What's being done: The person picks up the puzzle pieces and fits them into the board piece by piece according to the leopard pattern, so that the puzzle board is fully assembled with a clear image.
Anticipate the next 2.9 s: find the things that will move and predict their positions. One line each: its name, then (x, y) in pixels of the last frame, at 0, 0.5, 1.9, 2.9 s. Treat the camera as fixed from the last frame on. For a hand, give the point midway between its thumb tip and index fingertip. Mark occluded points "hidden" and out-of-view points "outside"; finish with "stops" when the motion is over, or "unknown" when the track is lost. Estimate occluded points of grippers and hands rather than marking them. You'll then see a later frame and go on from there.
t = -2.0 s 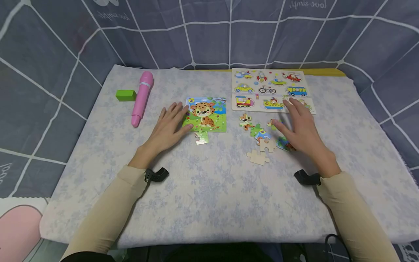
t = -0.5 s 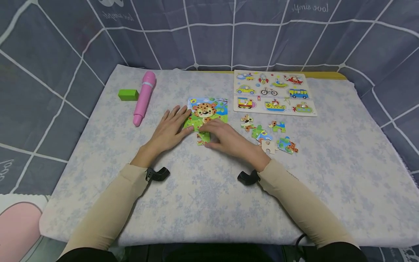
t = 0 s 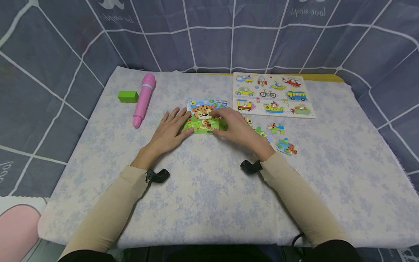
right hand: (209, 124) (214, 124) (215, 135) unknown

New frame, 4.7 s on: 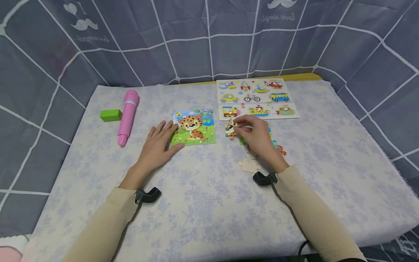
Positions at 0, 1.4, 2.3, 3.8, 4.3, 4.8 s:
leopard face jigsaw piece: (231, 129) (195, 124) stops
right hand: (232, 125) (193, 119) (192, 126) (190, 121) (191, 124) (192, 125)

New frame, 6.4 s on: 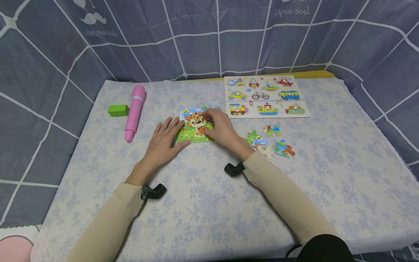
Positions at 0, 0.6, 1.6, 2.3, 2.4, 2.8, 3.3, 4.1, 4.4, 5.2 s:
blue and green jigsaw piece with orange tab: (272, 130) (272, 130) (272, 130) (272, 130) (272, 130) (272, 130) (272, 130) (272, 129) (271, 130) (242, 120)
right hand: (200, 121) (200, 121) (200, 125) (214, 120) (218, 120) (234, 122) (260, 124) (271, 129) (273, 126) (243, 115)

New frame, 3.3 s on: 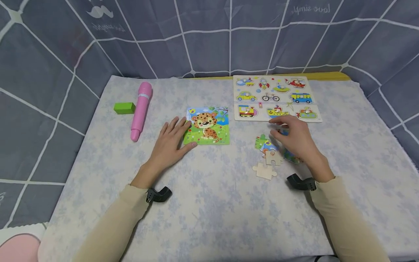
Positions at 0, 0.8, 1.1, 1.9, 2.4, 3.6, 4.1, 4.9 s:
blue and green jigsaw piece with orange tab: (283, 132) (283, 134) (281, 135) (251, 123) (223, 121) (219, 127) stops
right hand: (270, 128) (281, 134) (283, 130) (253, 118) (223, 116) (210, 127) (210, 130) (214, 127)

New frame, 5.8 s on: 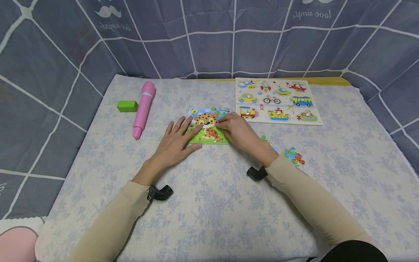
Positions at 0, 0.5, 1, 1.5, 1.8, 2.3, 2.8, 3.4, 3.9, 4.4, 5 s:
blue jigsaw piece with yellow logo: (269, 149) (269, 149) (269, 149) (269, 149) (270, 147) (267, 144) (259, 130) (212, 110) (196, 114) stops
right hand: (216, 128) (220, 133) (248, 130) (267, 138) (264, 145) (264, 140) (259, 124) (210, 106) (195, 107) (194, 115) (198, 114)

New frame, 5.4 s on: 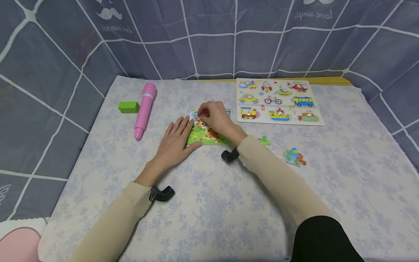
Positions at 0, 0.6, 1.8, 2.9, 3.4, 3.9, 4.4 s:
green grass jigsaw piece: (264, 141) (264, 141) (265, 143) (216, 132) (197, 133) (197, 136) (195, 137)
right hand: (196, 116) (225, 111) (263, 142) (216, 124) (198, 125) (202, 127) (231, 128)

